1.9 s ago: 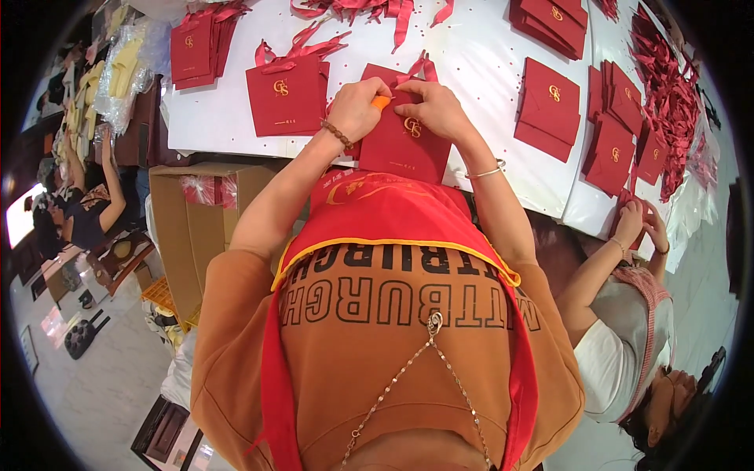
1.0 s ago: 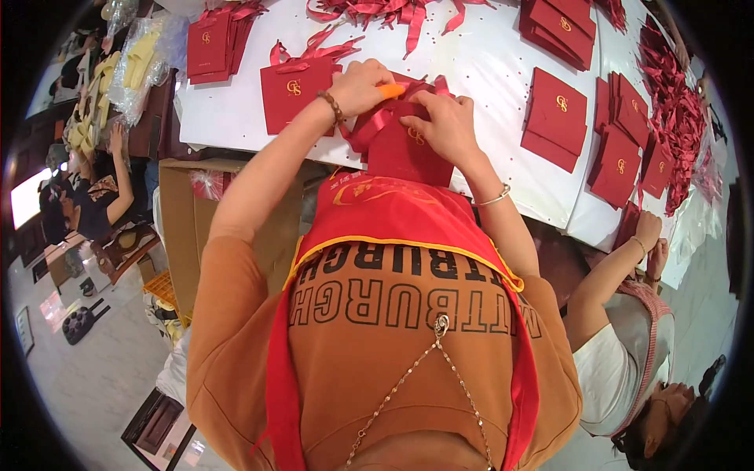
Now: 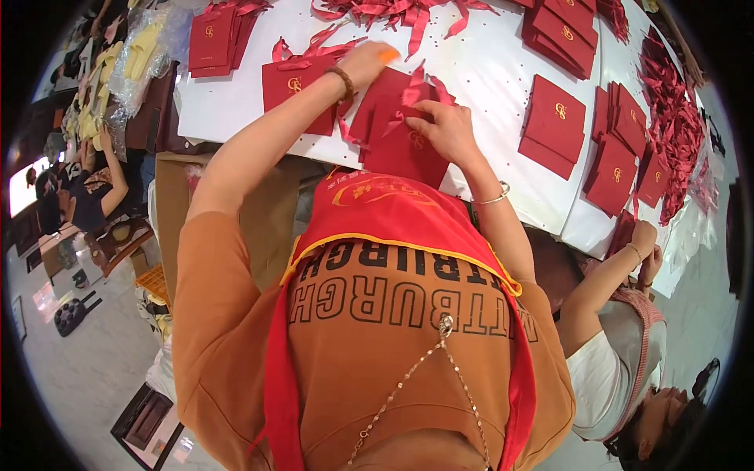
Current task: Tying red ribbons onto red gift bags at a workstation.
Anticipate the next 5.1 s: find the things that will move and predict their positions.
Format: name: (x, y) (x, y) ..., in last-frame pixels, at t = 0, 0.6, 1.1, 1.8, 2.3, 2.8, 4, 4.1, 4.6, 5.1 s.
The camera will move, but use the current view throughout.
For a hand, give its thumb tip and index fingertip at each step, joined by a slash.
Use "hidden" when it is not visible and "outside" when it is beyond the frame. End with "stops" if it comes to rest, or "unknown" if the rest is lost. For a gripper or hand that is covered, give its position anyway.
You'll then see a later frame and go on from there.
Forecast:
red gift bag with gold logo: (409, 145) (414, 142) (412, 141) (402, 141) (408, 141) (407, 143) (408, 152) (402, 150) (394, 142) (392, 141)
red satin ribbon: (353, 137) (366, 130) (366, 115) (401, 79) (405, 79) (406, 79) (369, 121) (402, 83) (371, 130) (375, 134)
left hand: (390, 55)/(392, 59) (356, 73)/(357, 74) (372, 72)/(382, 67) (393, 97)/(395, 91) (421, 112)/(421, 108) (421, 110)/(425, 101) (422, 115)/(427, 99) (424, 116)/(424, 99) (412, 111)/(405, 114) (414, 65)/(412, 73)
right hand: (411, 120)/(412, 113) (418, 112)/(425, 105) (412, 112)/(419, 102) (427, 123)/(434, 111) (432, 122)/(436, 109) (432, 122)/(435, 113) (432, 129)/(429, 113) (430, 128)/(427, 112) (417, 130)/(422, 116) (420, 133)/(424, 119)

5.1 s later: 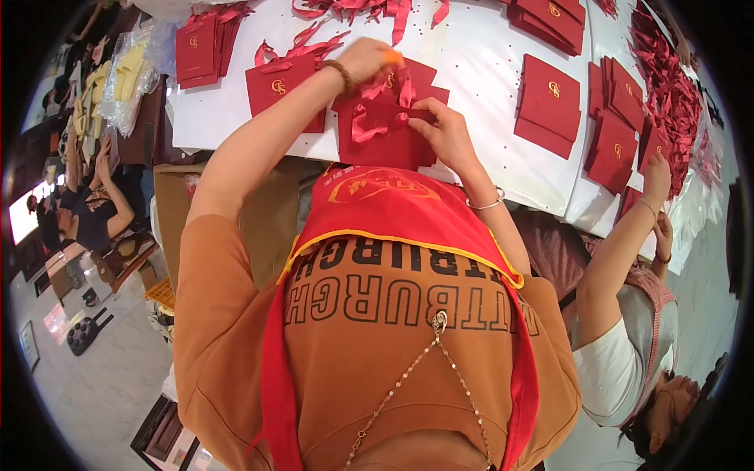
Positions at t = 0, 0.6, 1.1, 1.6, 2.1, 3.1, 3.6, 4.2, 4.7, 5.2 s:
red gift bag with gold logo: (383, 133) (380, 134) (379, 135) (374, 133) (369, 123) (261, 86) stops
red gift bag with gold logo: (418, 77) (418, 77) (418, 77) (418, 77) (418, 77) (418, 77) (380, 99) (402, 108) (391, 126) (390, 128)
red satin ribbon: (365, 127) (369, 128) (369, 128) (380, 103) (384, 84) (275, 56) (266, 58) stops
red satin ribbon: hidden hidden hidden hidden hidden hidden (400, 16) (366, 38) (318, 67) (332, 76)
left hand: (398, 54)/(397, 63) (383, 82)/(375, 75) (405, 88)/(393, 85) (382, 33)/(383, 36) (367, 94)/(363, 85) (266, 76)/(249, 65) (385, 40)/(398, 34) (369, 101)/(371, 97) (242, 38)/(253, 37) (364, 99)/(369, 98)
right hand: (410, 122)/(414, 108) (411, 122)/(413, 107) (414, 117)/(413, 98) (402, 130)/(408, 94) (406, 88)/(415, 81) (294, 109)/(311, 80) (381, 84)/(400, 60) (391, 93)/(407, 67) (389, 108)/(403, 87) (390, 98)/(397, 90)

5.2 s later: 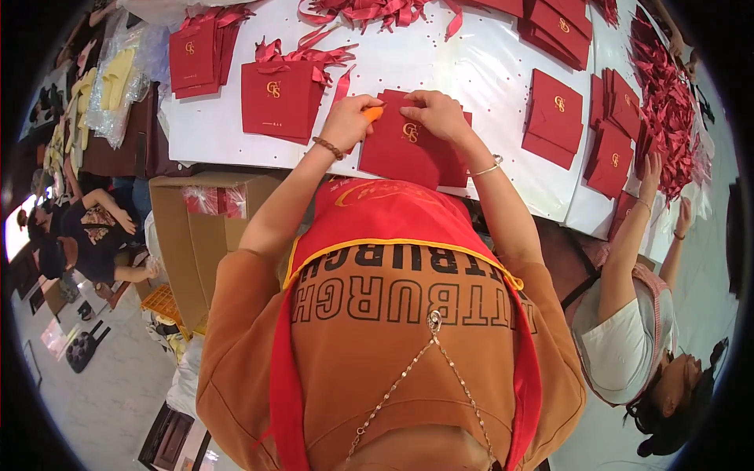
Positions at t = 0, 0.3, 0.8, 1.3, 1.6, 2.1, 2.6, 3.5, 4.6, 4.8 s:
red gift bag with gold logo: (404, 141) (405, 141) (404, 144) (407, 152) (410, 152) (409, 155) (413, 164) (417, 155) stops
red satin ribbon: (343, 86) (343, 88) (341, 93) (341, 95) (341, 103) (340, 111) (358, 144) (357, 127) (333, 105) (350, 111)
left hand: (377, 112)/(381, 109) (385, 107)/(385, 102) (387, 110)/(387, 108) (388, 111)/(390, 107) (394, 119)/(396, 113) (392, 112)/(395, 103) (390, 107)/(378, 107) (356, 69)/(351, 65) (254, 81)/(246, 76) (318, 79)/(321, 67)
right hand: (403, 110)/(407, 101) (401, 111)/(403, 101) (402, 111)/(401, 100) (401, 115)/(398, 105) (404, 116)/(401, 106) (403, 117)/(400, 107) (407, 130)/(407, 119) (408, 125)/(408, 115) (405, 120)/(408, 106) (403, 122)/(404, 106)

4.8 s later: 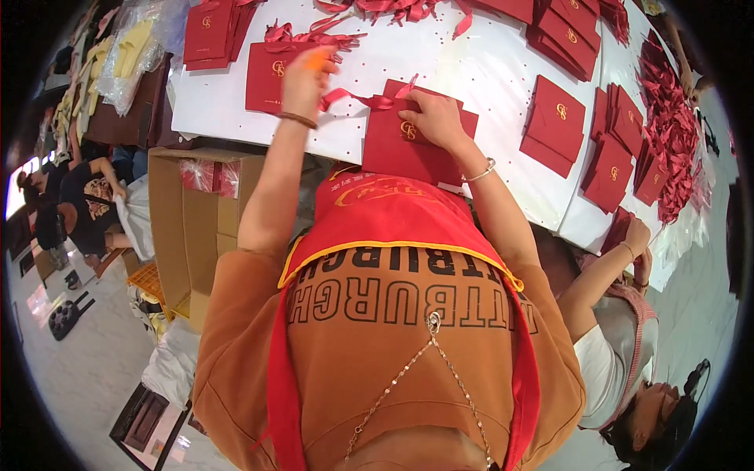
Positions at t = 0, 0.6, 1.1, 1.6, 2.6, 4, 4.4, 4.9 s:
red satin ribbon: (351, 98) (371, 133) (400, 88) (398, 89) (389, 142) (390, 140) (383, 141) (390, 141)
left hand: (323, 63)/(328, 53) (397, 89)/(394, 84) (419, 113)/(416, 109) (419, 112)/(417, 108) (419, 116)/(421, 106) (426, 108)/(419, 107) (423, 103)/(420, 105) (432, 81)/(428, 83)
right hand: (402, 114)/(405, 99) (431, 123)/(436, 111) (432, 119)/(436, 111) (431, 120)/(431, 109) (433, 123)/(432, 113) (436, 128)/(435, 116) (432, 128)/(431, 119) (434, 127)/(436, 113)

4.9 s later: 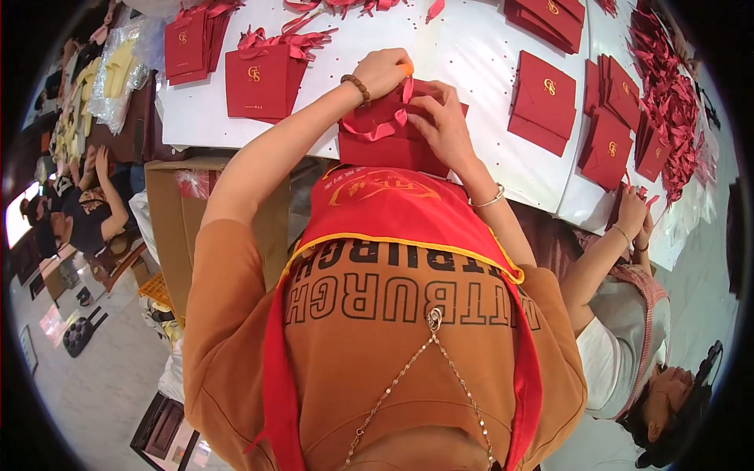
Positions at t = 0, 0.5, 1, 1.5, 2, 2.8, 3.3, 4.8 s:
red gift bag with gold logo: (382, 137) (374, 133) (381, 128) (417, 127) (417, 126) (413, 128) (416, 134) (411, 134)
red satin ribbon: (373, 133) (384, 108) (390, 93) (420, 61) (419, 62) (419, 59) (423, 64) (420, 73)
red satin ribbon: hidden hidden hidden hidden (370, 11) (358, 44) (367, 48) (364, 119)
left hand: (410, 68)/(407, 70) (373, 10)/(382, 17) (392, 86)/(410, 81) (380, 30)/(379, 23) (370, 40)/(377, 37) (346, 84)/(338, 83) (391, 97)/(393, 93) (393, 106)/(383, 104)
right hand: (414, 115)/(415, 100) (404, 127)/(408, 102) (416, 109)/(425, 83) (439, 100)/(450, 79) (439, 101)/(447, 90) (409, 104)/(414, 84) (408, 106)/(411, 87) (401, 116)/(408, 105)

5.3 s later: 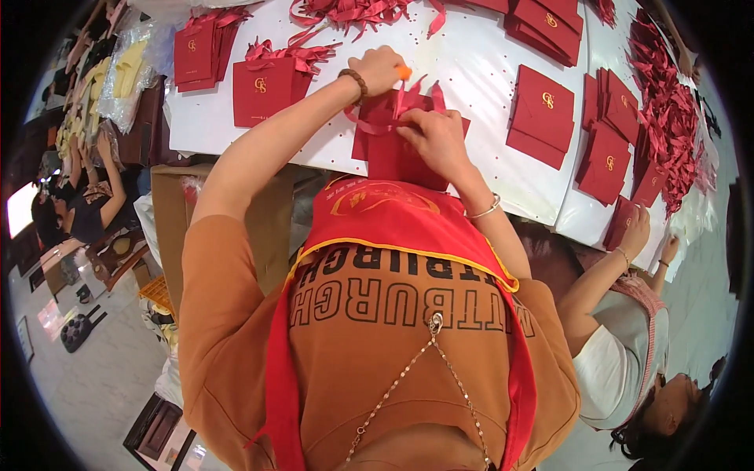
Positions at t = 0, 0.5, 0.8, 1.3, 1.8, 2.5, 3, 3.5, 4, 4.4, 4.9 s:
red gift bag with gold logo: (408, 151) (410, 149) (397, 144) (401, 147) (403, 147) (401, 147) (402, 150) (399, 153) (389, 153) stops
red satin ribbon: (436, 94) (440, 90) (426, 83) (434, 89) (430, 90) (434, 90) (433, 90) (433, 95) (416, 99) stops
red satin ribbon: (368, 126) (357, 114) (360, 116) (408, 82) (351, 129) (349, 125) (354, 128) (359, 137) (359, 160) (378, 154) (385, 142)
left hand: (405, 76)/(397, 71) (360, 54)/(354, 54) (379, 87)/(373, 89) (397, 103)/(390, 102) (411, 121)/(411, 119) (410, 117)/(411, 115) (415, 114)/(418, 107) (419, 123)/(420, 116) (402, 113)/(394, 118) (409, 92)/(406, 99) (398, 83)/(403, 87)
right hand: (401, 131)/(402, 126) (406, 118)/(409, 108) (391, 114)/(394, 103) (426, 126)/(434, 114) (426, 125)/(430, 111) (427, 125)/(427, 115) (427, 125)/(426, 110) (429, 129)/(431, 116) (418, 136)/(417, 121) stops

